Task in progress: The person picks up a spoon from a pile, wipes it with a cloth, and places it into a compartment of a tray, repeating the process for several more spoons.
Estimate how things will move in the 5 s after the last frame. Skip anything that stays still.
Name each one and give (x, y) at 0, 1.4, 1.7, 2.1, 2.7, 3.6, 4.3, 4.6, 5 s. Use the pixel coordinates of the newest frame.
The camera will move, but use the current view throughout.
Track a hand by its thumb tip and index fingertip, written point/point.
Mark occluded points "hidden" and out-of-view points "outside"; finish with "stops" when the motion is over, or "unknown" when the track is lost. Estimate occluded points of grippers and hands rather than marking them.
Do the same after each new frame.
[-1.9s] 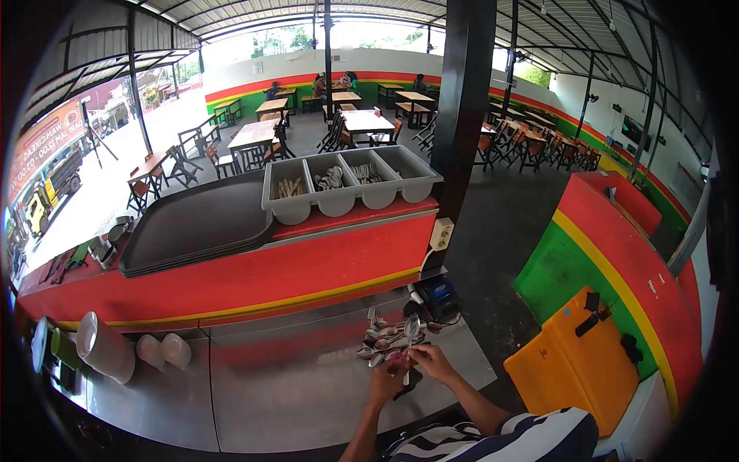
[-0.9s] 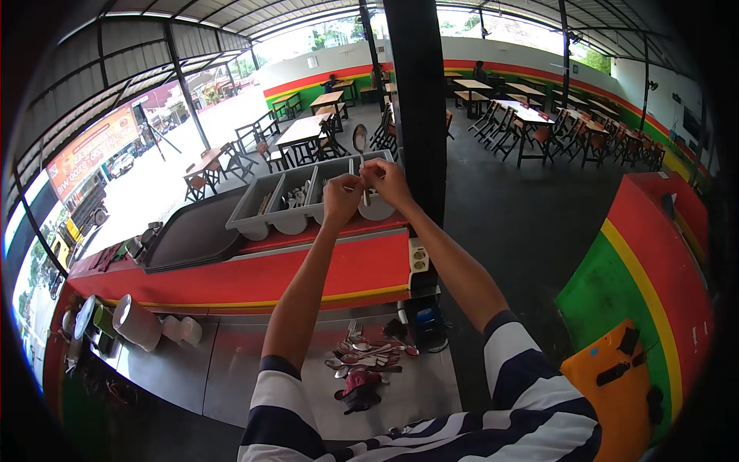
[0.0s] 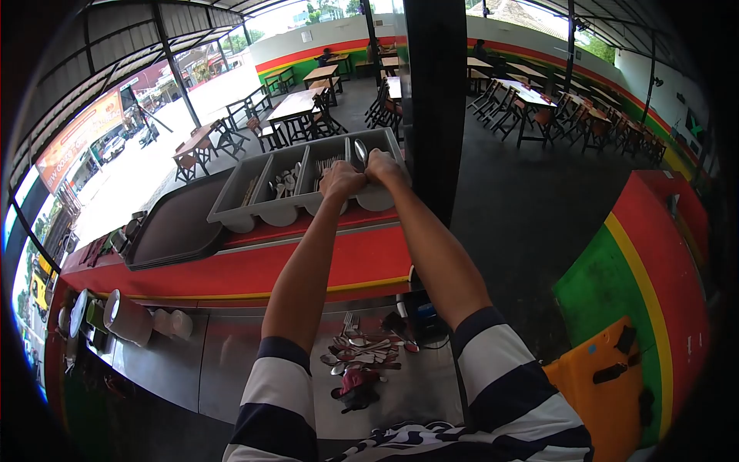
pink and dark gray cloth: (358, 388) (377, 404) (397, 411) (412, 405) (385, 416) (374, 404) (383, 375) (387, 415) (397, 383)
metal spoon: hidden (363, 374) (363, 374) (361, 379) (361, 405) (378, 420) (355, 413) (370, 391) (396, 405)
left hand: (363, 181)/(357, 178) (370, 421)/(370, 406) (382, 391)/(383, 390) (375, 380)/(380, 382) (373, 420)/(377, 420) (387, 429)/(391, 429) (369, 432)/(374, 431) (376, 418)/(376, 414) (399, 418)/(401, 419)
right hand: (369, 174)/(374, 163) (400, 412)/(396, 395) (408, 416)/(396, 399) (427, 405)/(414, 392) (389, 419)/(382, 404) (376, 410)/(367, 397) (383, 374)/(385, 363) (396, 416)/(383, 402) (400, 390)/(394, 374)

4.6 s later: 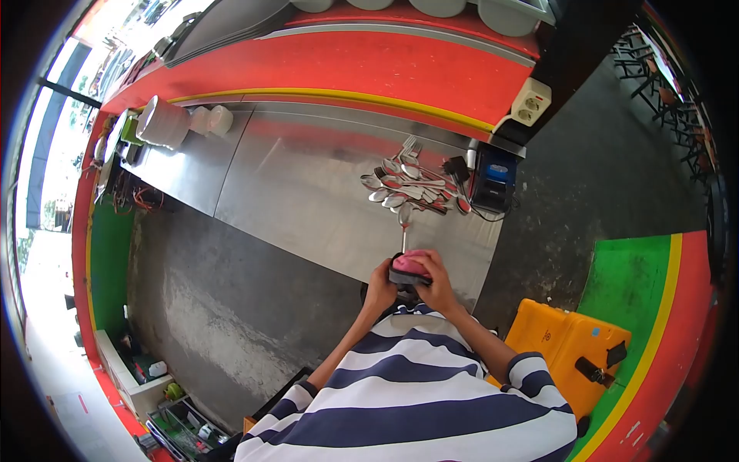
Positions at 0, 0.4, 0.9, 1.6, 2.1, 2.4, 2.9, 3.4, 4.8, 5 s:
pink and dark gray cloth: (409, 271) (432, 238) (460, 233) (444, 282) (436, 253) (437, 246) (456, 208) (415, 263) (431, 244) (433, 244)
metal spoon: (404, 234) (425, 265) (446, 264) (447, 244) (448, 259) (441, 273) (436, 254) (424, 228) (432, 240) (450, 240)
left hand: (396, 269)/(398, 264) (421, 282)/(422, 284) (430, 289)/(432, 300) (444, 273)/(445, 269) (443, 284)/(441, 297) (440, 283)/(439, 295) (429, 285)/(430, 299) (430, 274)/(433, 261) (429, 267)/(435, 279) (437, 264)/(446, 277)
right hand: (419, 278)/(414, 255) (436, 249)/(440, 227) (473, 233)/(482, 220) (462, 295)/(468, 272) (452, 264)/(455, 244) (450, 255)/(452, 234) (468, 207)/(467, 198) (433, 277)/(425, 256) (443, 248)/(433, 240) (451, 252)/(439, 244)

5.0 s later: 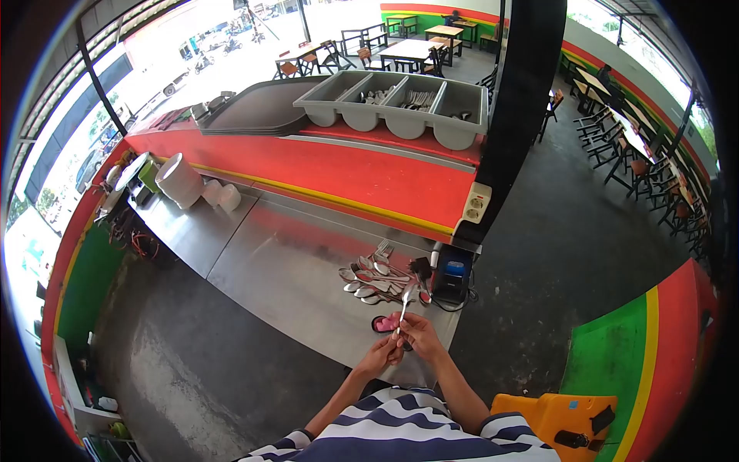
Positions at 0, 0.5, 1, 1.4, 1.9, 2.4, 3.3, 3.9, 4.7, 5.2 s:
pink and dark gray cloth: (389, 326) (389, 326) (389, 326) (389, 326) (389, 326) (389, 326) (389, 326) (393, 330) (412, 323) (377, 356)
metal spoon: (403, 313) (408, 283) (427, 159) (451, 78) (455, 96) (448, 112) hidden hidden hidden hidden
metal spoon: hidden hidden hidden hidden hidden hidden hidden (361, 281) (356, 299) (363, 348)
left hand: (392, 333)/(400, 345) (402, 305)/(403, 303) (419, 183)/(419, 184) (448, 92)/(445, 94) (447, 97)/(446, 101) (445, 99)/(445, 102) (378, 263)/(380, 267) (365, 269)/(355, 273) (333, 290)/(333, 291) (352, 330)/(350, 333)
right hand: (404, 323)/(395, 317) (405, 293)/(404, 288) (422, 169)/(425, 166) (448, 81)/(450, 82) (450, 100)/(455, 106) (451, 113)/(456, 113) (391, 279)/(398, 263) (374, 338)/(381, 320) (413, 319)/(417, 311) (370, 362)/(369, 360)

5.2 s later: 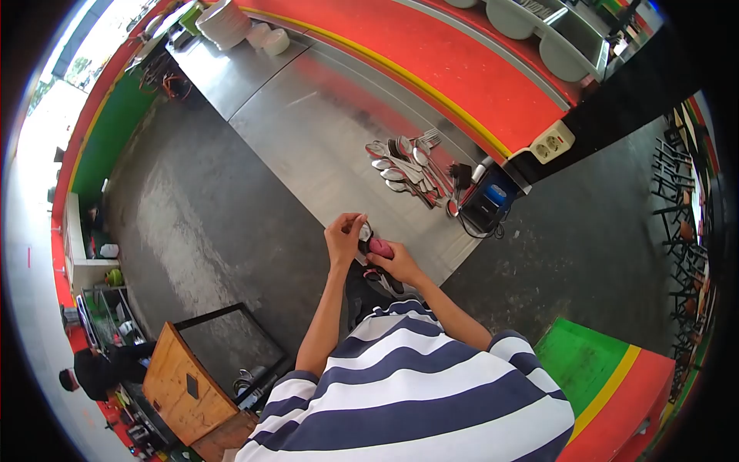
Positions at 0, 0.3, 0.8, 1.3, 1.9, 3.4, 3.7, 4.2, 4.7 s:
pink and dark gray cloth: (379, 253) (377, 252) (364, 258) (374, 229) (435, 229) (406, 192) (374, 193) (394, 200) (416, 191)
metal spoon: (367, 239) (359, 231) (326, 205) (364, 239) (392, 250) (374, 188) (378, 172) (395, 173) (399, 195)
left hand: (363, 215)/(361, 217) (356, 219)/(356, 224) (325, 200)/(335, 205) (367, 243)/(366, 247) (388, 261)/(396, 262) (371, 201)/(365, 206) (366, 194)/(361, 193) (389, 196)/(391, 201) (395, 208)/(390, 205)
right hand: (370, 258)/(369, 254) (368, 257)/(367, 254) (357, 255)/(356, 252) (370, 235)/(375, 221) (432, 221)/(441, 214) (398, 181)/(410, 177) (361, 190)/(372, 179) (382, 201)/(391, 188) (406, 185)/(418, 178)

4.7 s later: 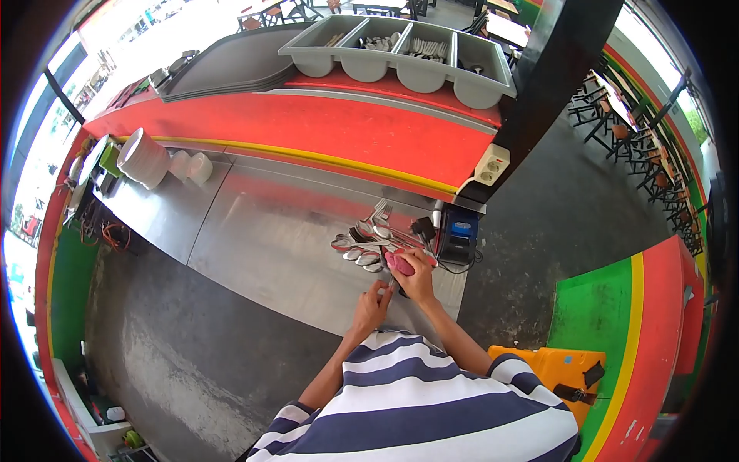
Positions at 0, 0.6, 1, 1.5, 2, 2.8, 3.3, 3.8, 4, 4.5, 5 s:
pink and dark gray cloth: (398, 266) (429, 252) (406, 271) (413, 293) (402, 296) stops
metal spoon: (389, 278) (389, 279) (393, 287) (398, 287) (420, 235) (473, 36) (470, 46) (467, 48) (466, 50) (466, 60) hidden
left hand: (392, 290)/(386, 290) (388, 296)/(383, 295) (393, 298)/(386, 295) (396, 302)/(387, 300) (415, 250)/(419, 259) (473, 46)/(469, 45) (477, 55)/(460, 57) (466, 56)/(460, 57) (464, 55)/(459, 56) (467, 51)/(462, 51) (469, 58)/(465, 55)
right hand: (393, 267)/(399, 257) (427, 243)/(433, 239) (396, 271)/(402, 261) (408, 280)/(416, 265) (420, 247)/(413, 243) (477, 41)/(470, 47) (469, 67)/(471, 61) (469, 70)/(469, 66) (468, 70)/(469, 70) (469, 65)/(467, 58) (466, 68)/(469, 59)

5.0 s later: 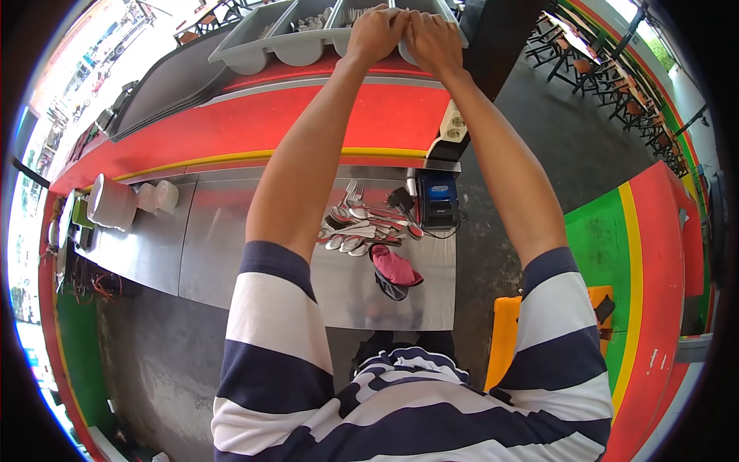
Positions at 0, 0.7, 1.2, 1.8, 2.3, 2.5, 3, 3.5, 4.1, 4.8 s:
pink and dark gray cloth: (395, 271) (383, 286) (381, 271) (384, 285) (382, 306) (392, 306) (403, 311) (420, 330) (430, 320) (467, 304)
metal spoon: hidden (336, 235) (327, 239) (360, 279) (366, 287) (374, 287) (386, 290) (389, 314) (430, 345) (420, 347)
left hand: (408, 15)/(403, 13) (322, 254)/(322, 259) (309, 239)/(311, 247) (352, 270)/(352, 270) (358, 266)/(357, 270) (376, 282)/(373, 291) (392, 290)/(393, 294) (392, 315)/(396, 315) (430, 353)/(427, 352) (417, 357)/(415, 356)
right hand: (407, 26)/(409, 16) (381, 311)/(384, 286) (379, 290)/(382, 269) (382, 290)/(385, 274) (375, 311)/(374, 295) (383, 312)/(383, 298) (397, 319)/(397, 307) (419, 341)/(417, 321) (431, 333)/(433, 321) (483, 307)/(486, 292)

